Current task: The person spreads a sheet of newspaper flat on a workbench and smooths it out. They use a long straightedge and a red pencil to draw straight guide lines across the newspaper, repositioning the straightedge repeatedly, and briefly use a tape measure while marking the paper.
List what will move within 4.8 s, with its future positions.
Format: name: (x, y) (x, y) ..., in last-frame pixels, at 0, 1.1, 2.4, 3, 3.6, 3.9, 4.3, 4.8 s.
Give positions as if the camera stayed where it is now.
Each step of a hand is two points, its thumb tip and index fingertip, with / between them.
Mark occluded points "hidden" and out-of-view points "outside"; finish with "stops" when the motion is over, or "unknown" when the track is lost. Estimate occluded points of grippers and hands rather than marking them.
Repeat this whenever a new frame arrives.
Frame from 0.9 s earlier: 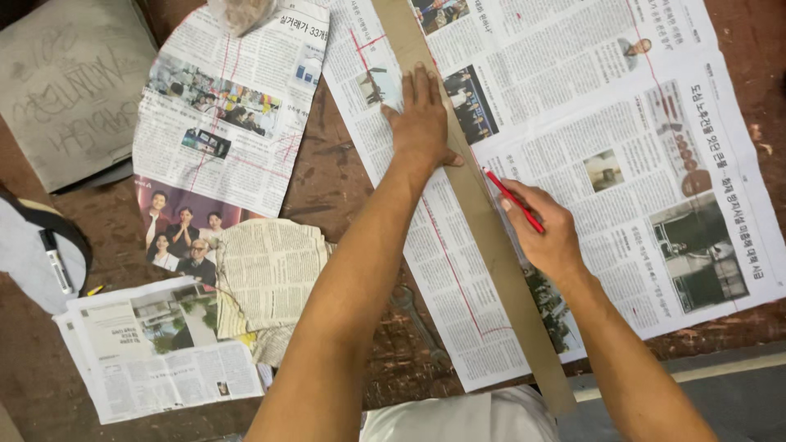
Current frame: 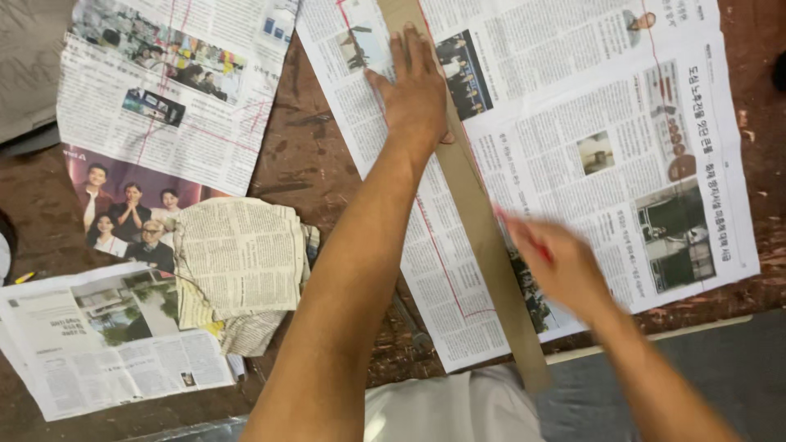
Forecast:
long tan straightedge: (462, 178) (560, 153) (561, 152) (564, 162) (566, 157) (566, 159) (565, 162) (568, 167)
red pencil: (523, 235) (614, 327) (606, 327) stops
left hand: (445, 145)/(422, 42) (513, 128)/(498, 13) (508, 120)/(494, 14) (514, 124)/(491, 12) (511, 130)/(492, 14) stops
right hand: (523, 240)/(518, 223) (576, 331)/(602, 310) (577, 329)/(598, 310) (577, 330)/(597, 311) stops

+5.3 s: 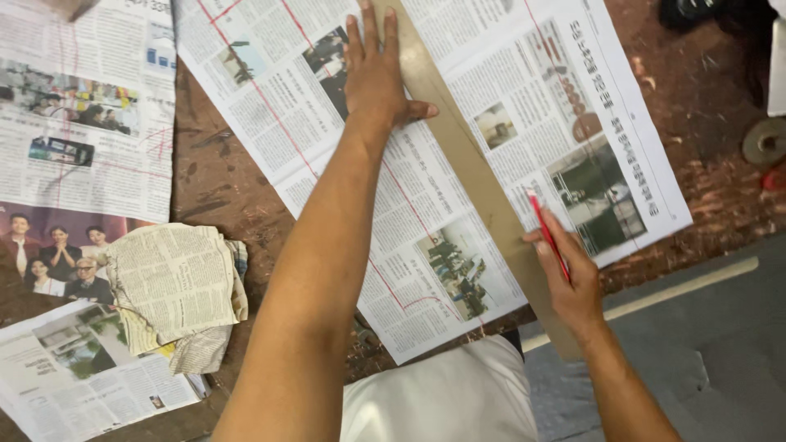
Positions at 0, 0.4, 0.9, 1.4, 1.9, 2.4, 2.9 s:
long tan straightedge: (464, 157) (450, 132) (448, 127) (467, 149) (483, 134) (655, 65) (655, 65)
red pencil: (549, 236) (506, 154) outside (633, 342) (624, 286) (745, 145) (751, 114)
left hand: (433, 122)/(387, 10) (436, 129)/(389, 19) (438, 127)/(394, 17) (441, 104)/(400, 15) (441, 241)/(421, 204) (430, 248)/(393, 232) (487, 326)/(452, 326)
right hand: (542, 248)/(542, 218) (499, 153)/(492, 132) (433, 12)/(419, 0) (616, 352)/(618, 327) (587, 305)/(604, 282) (707, 175)/(716, 157) (729, 160)/(724, 118)

